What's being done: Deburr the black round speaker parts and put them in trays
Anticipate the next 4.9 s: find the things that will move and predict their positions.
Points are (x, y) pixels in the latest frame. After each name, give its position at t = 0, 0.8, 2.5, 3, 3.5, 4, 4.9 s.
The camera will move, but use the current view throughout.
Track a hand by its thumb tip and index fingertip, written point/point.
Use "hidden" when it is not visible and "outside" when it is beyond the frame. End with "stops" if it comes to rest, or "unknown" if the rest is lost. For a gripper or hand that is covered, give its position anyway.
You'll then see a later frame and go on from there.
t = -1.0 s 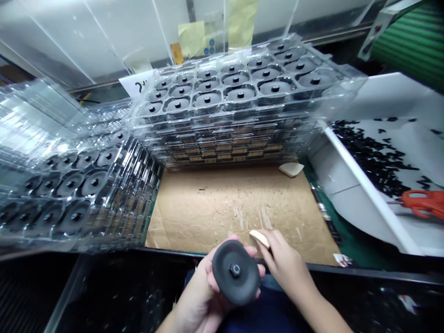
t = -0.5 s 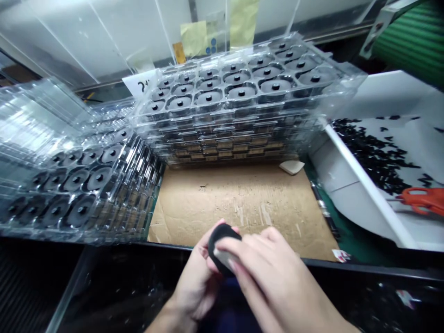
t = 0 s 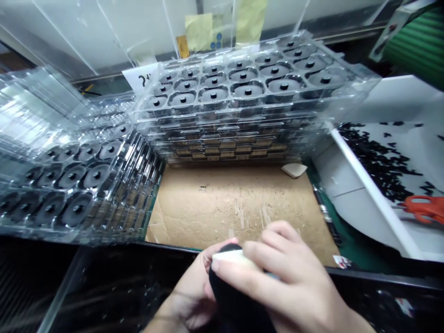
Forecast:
black round speaker part: (226, 260) (225, 272) (216, 291) (214, 261) (212, 252) (216, 261) (229, 277)
white wedge-shaped sponge: (232, 258) (215, 243) hidden (259, 246) (241, 262) (218, 253) (227, 220)
right hand: (259, 266)/(228, 249) (255, 263)/(231, 245) (224, 278)/(200, 276) (258, 256)/(240, 237) (246, 257)/(230, 251) (249, 263)/(231, 239) (246, 235)/(227, 229)

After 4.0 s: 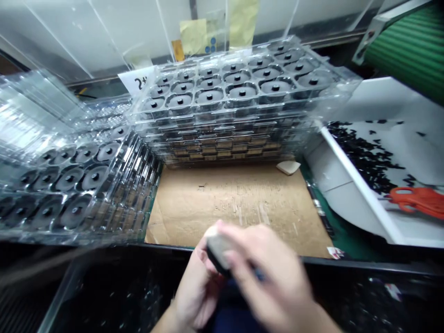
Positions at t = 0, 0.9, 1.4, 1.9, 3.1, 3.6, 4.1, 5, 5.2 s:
black round speaker part: (218, 256) (231, 270) (232, 272) (226, 298) (217, 250) (205, 254) (218, 285) (198, 244) (197, 250)
white wedge-shaped sponge: (219, 246) (227, 216) (262, 234) hidden (239, 251) (244, 250) (187, 260) (221, 226) (221, 226)
left hand: (212, 248)/(216, 225) (238, 268)/(237, 246) (240, 272)/(239, 242) (227, 265)/(230, 242) (204, 264)/(213, 227) (189, 259)/(208, 227) (208, 266)/(227, 249) (175, 241)/(198, 215) (188, 271)/(172, 216)
right hand: (249, 254)/(232, 232) (246, 228)/(227, 224) (262, 245)/(247, 232) (228, 258)/(207, 257) (249, 258)/(226, 246) (248, 244)/(239, 237) (224, 264)/(204, 264) (237, 219)/(231, 210) unknown

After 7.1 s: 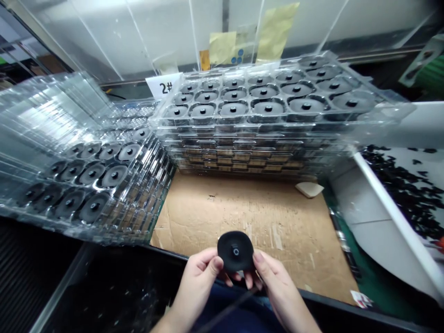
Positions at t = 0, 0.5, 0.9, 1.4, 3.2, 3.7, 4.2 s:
black round speaker part: (236, 252) (226, 228) (246, 259) (194, 247) (193, 271) (201, 273) (207, 259)
white wedge-shaped sponge: (228, 243) (228, 243) (226, 242) (225, 241) outside (230, 320) (255, 290)
left hand: (224, 255)/(241, 264) (217, 228)/(228, 235) (231, 230)/(256, 246) (176, 244)/(197, 231) (187, 281)/(207, 242) (194, 283)/(201, 238) (205, 284)/(207, 231)
right hand: (251, 250)/(239, 274) (246, 219)/(231, 223) (254, 233)/(259, 259) (230, 246)/(227, 234) outside (205, 312)/(182, 314) (249, 285)/(237, 268)

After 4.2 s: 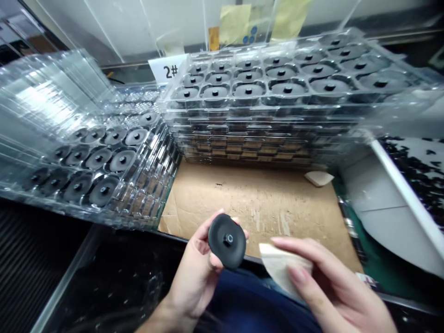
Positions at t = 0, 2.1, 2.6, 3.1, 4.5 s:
black round speaker part: (228, 240) (232, 287) (234, 282) (229, 266) (219, 260)
white wedge-shaped sponge: (283, 268) (247, 248) (237, 250) (222, 232) (225, 245)
left hand: (230, 262)/(224, 215) (240, 286)/(246, 256) (232, 270)/(241, 248) (221, 277)/(233, 237) (216, 266)/(222, 230)
right hand: (270, 265)/(259, 249) (257, 247)/(245, 237) (238, 278)/(215, 269) (245, 244)/(226, 241) (244, 247)/(223, 236)

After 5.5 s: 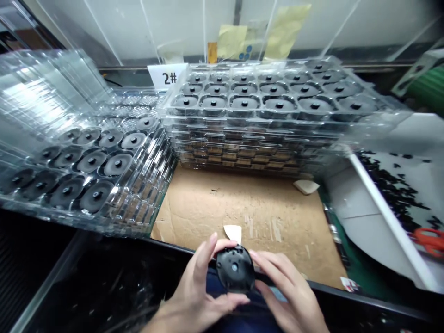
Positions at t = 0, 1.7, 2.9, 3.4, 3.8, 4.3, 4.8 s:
black round speaker part: (235, 269) (197, 185) hidden hidden hidden hidden hidden
white wedge-shaped sponge: (234, 233) (234, 233) (234, 233) (234, 233) (234, 233) (234, 233) (221, 234)
black round speaker part: hidden (230, 184) (232, 181) (261, 217) (237, 232) (193, 259) (181, 253)
left hand: (236, 294)/(217, 239) (190, 167)/(190, 169) unknown
right hand: (260, 277)/(249, 256) (222, 187)/(219, 174) (226, 180)/(223, 173) (264, 209)/(248, 201) unknown

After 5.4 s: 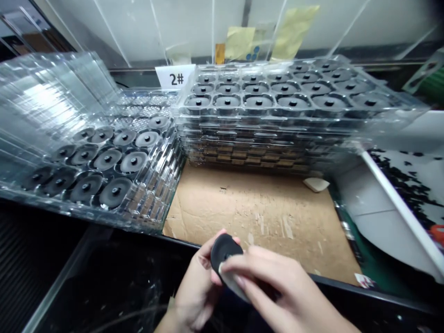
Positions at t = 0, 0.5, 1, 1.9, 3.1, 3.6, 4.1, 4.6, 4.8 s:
white wedge-shaped sponge: (234, 278) (277, 249) (271, 242) (261, 256) (277, 282) (278, 268) (272, 280) (300, 306) (306, 263)
black round speaker part: (226, 257) (274, 275) (298, 283) (263, 262) (266, 268) (259, 269) (271, 298) (271, 263) (269, 265)
left hand: (222, 277)/(224, 235) (276, 272)/(269, 251) (297, 295)/(295, 265) (260, 259)/(258, 233) (261, 271)/(260, 240) (251, 277)/(260, 246) (294, 289)/(297, 280) (265, 288)/(255, 231) (268, 283)/(256, 231)
right hand: (226, 273)/(210, 275) (298, 276)/(273, 251) (308, 262)/(286, 253) (292, 274)/(279, 251) (291, 285)/(269, 271) (283, 256)/(269, 248) (295, 294)/(271, 291) (313, 279)/(296, 268) (320, 259)/(301, 241)

